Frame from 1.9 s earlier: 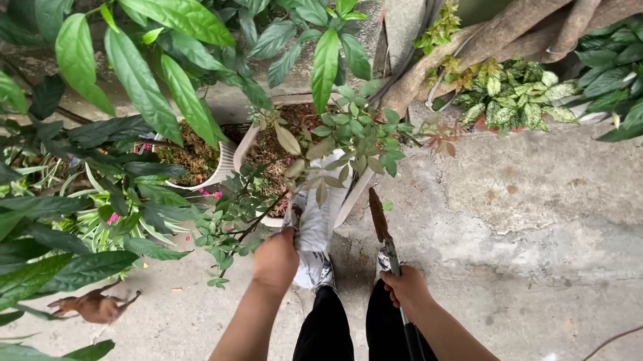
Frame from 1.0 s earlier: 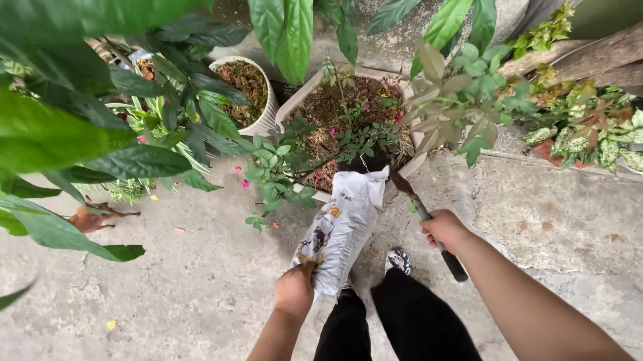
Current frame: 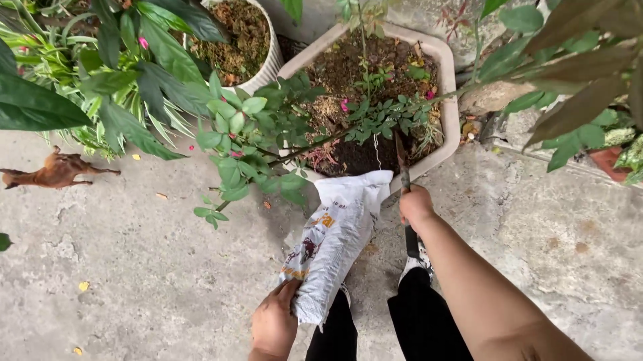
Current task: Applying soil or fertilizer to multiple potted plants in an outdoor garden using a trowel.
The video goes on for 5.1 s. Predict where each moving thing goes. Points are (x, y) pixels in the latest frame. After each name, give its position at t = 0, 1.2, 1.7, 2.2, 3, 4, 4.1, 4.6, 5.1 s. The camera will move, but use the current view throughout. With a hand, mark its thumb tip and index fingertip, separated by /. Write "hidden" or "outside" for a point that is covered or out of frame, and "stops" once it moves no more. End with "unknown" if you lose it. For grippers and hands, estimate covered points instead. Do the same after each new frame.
white plastic fertilizer bag: (334, 239) (342, 185) (369, 202) (380, 205) (337, 245) (328, 233) (329, 232) stops
rusty trowel with black handle: (406, 183) (396, 185) (405, 222) (430, 239) (403, 212) (364, 173) (364, 162) (397, 207) (400, 175)
left hand: (287, 302)/(295, 282) (289, 247)/(288, 234) (359, 269)/(352, 253) (398, 262)/(381, 226) (349, 284)/(345, 273) (341, 266)/(335, 257) (342, 267)/(336, 258) (344, 263)/(336, 255) (346, 260)/(339, 252)
right hand: (401, 189)/(401, 199) (385, 190)/(385, 191) (391, 229)/(399, 236) (417, 249)/(424, 256) (409, 228)/(414, 229) (368, 181)/(370, 171) (368, 178)/(370, 169) (405, 222)/(405, 205) (407, 189)/(406, 174)

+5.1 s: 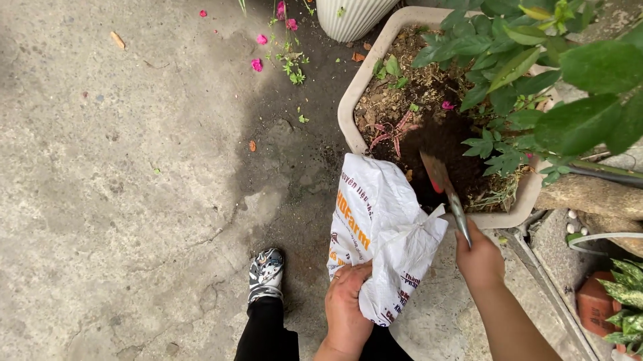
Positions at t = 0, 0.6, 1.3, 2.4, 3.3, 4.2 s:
white plastic fertilizer bag: (384, 233) (383, 227) (395, 231) (397, 232) (427, 240) (463, 247)
rusty trowel with black handle: (459, 216) (462, 203) (476, 238) (466, 232) (487, 245) (514, 234)
left hand: (383, 286)/(378, 270) (381, 278)/(377, 265) (400, 282)/(396, 266) (402, 282)/(397, 263) (428, 291)/(426, 275) (447, 293)/(450, 272)
right hand: (459, 235)/(465, 218) (457, 226)/(462, 213) (472, 256)/(477, 248) (466, 250)/(473, 233) (481, 262)/(488, 254) (510, 258)/(506, 234)

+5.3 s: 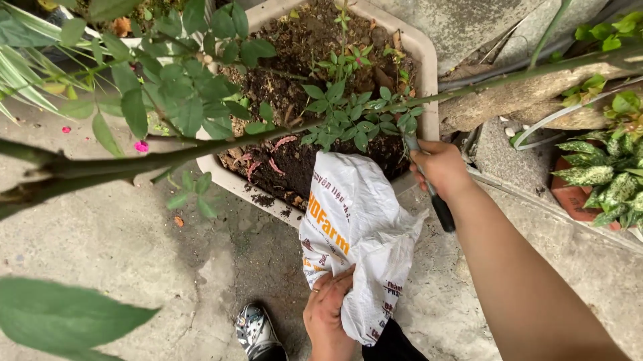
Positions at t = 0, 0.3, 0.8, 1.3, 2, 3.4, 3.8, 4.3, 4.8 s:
white plastic fertilizer bag: (360, 239) (360, 246) (351, 266) (349, 268) (345, 259) (346, 252) (346, 247) stops
rusty trowel with black handle: (411, 143) (441, 197) (396, 212) (440, 196) (436, 203) (433, 208) (420, 220) (429, 301) (405, 233)
left hand: (365, 298)/(358, 278) (362, 307)/(356, 288) (342, 330)/(340, 309) (355, 322)/(344, 303) (362, 315)/(351, 294) (360, 307)/(350, 290) (367, 302)/(356, 283) (366, 305)/(352, 284) (359, 303)/(350, 285)
right hand: (413, 155)/(409, 149) (448, 218)/(442, 203) (415, 237)/(402, 211) (455, 217)/(447, 190) (442, 226)/(442, 199) (442, 231)/(441, 208) (416, 242)/(421, 222) (392, 253)/(394, 256) (400, 244)/(394, 235)

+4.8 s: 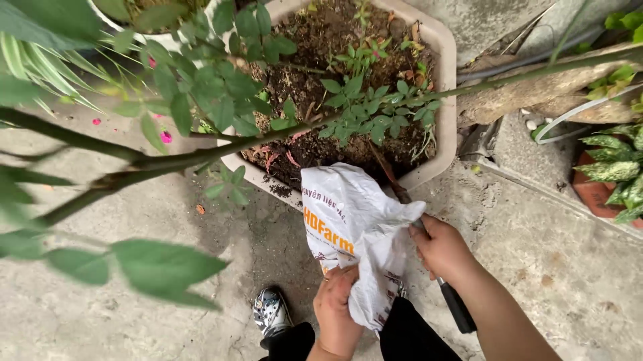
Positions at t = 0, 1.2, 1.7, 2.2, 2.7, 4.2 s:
white plastic fertilizer bag: (357, 236) hidden outside (480, 148) (369, 178) outside
rusty trowel with black handle: (418, 225) (498, 316) outside (449, 260) (440, 276) (561, 266)
right hand: (412, 235)/(407, 227) outside outside (430, 291)/(418, 285) (428, 273)/(410, 272) (570, 187)/(534, 181)

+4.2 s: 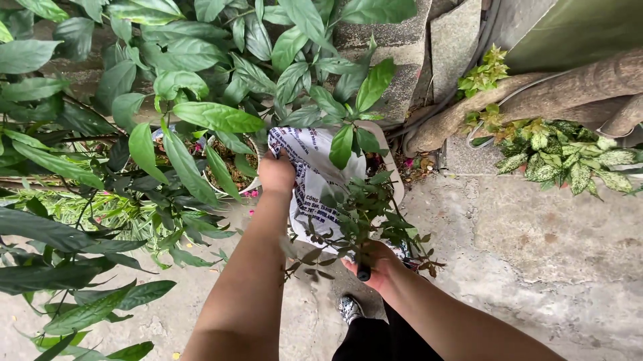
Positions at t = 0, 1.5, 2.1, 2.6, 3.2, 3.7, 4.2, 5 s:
white plastic fertilizer bag: (320, 189) (308, 189) (302, 203) (297, 235) (260, 335) (295, 328) (308, 305) (308, 318)
rusty trowel with black handle: (363, 263) (372, 258) (370, 251) (383, 254) (371, 271) (337, 277) (355, 344) (342, 305)
left hand: (284, 148)/(284, 151) (258, 162)/(258, 166) (246, 175)/(244, 175) (245, 242)/(248, 234) (216, 352)/(218, 335) outside (319, 341)/(275, 312) (306, 347)/(302, 336)
right hand: (358, 240)/(355, 238) (366, 243)/(360, 246) (360, 245)/(354, 250) (375, 261)/(370, 266) (363, 278)/(364, 283) (318, 259)/(326, 261) (329, 321)/(332, 320) (368, 349)/(373, 330)

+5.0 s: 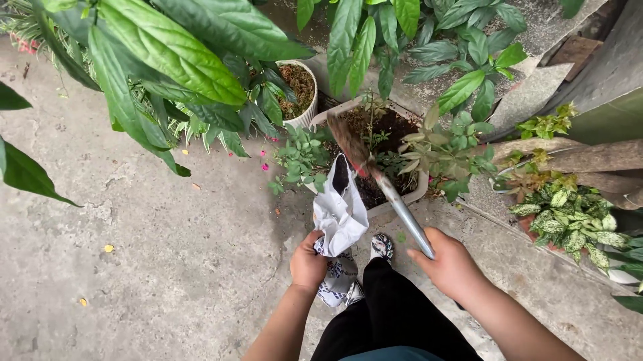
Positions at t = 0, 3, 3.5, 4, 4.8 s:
white plastic fertilizer bag: (340, 223) hidden hidden (386, 234) (381, 222)
rusty trowel with black handle: (400, 209) (397, 130) (424, 136) (416, 154) (426, 151)
right hand: (410, 251)/(418, 240) (406, 134)/(403, 128) (434, 144)/(433, 147) (433, 156)/(431, 157) (441, 150)/(439, 151)

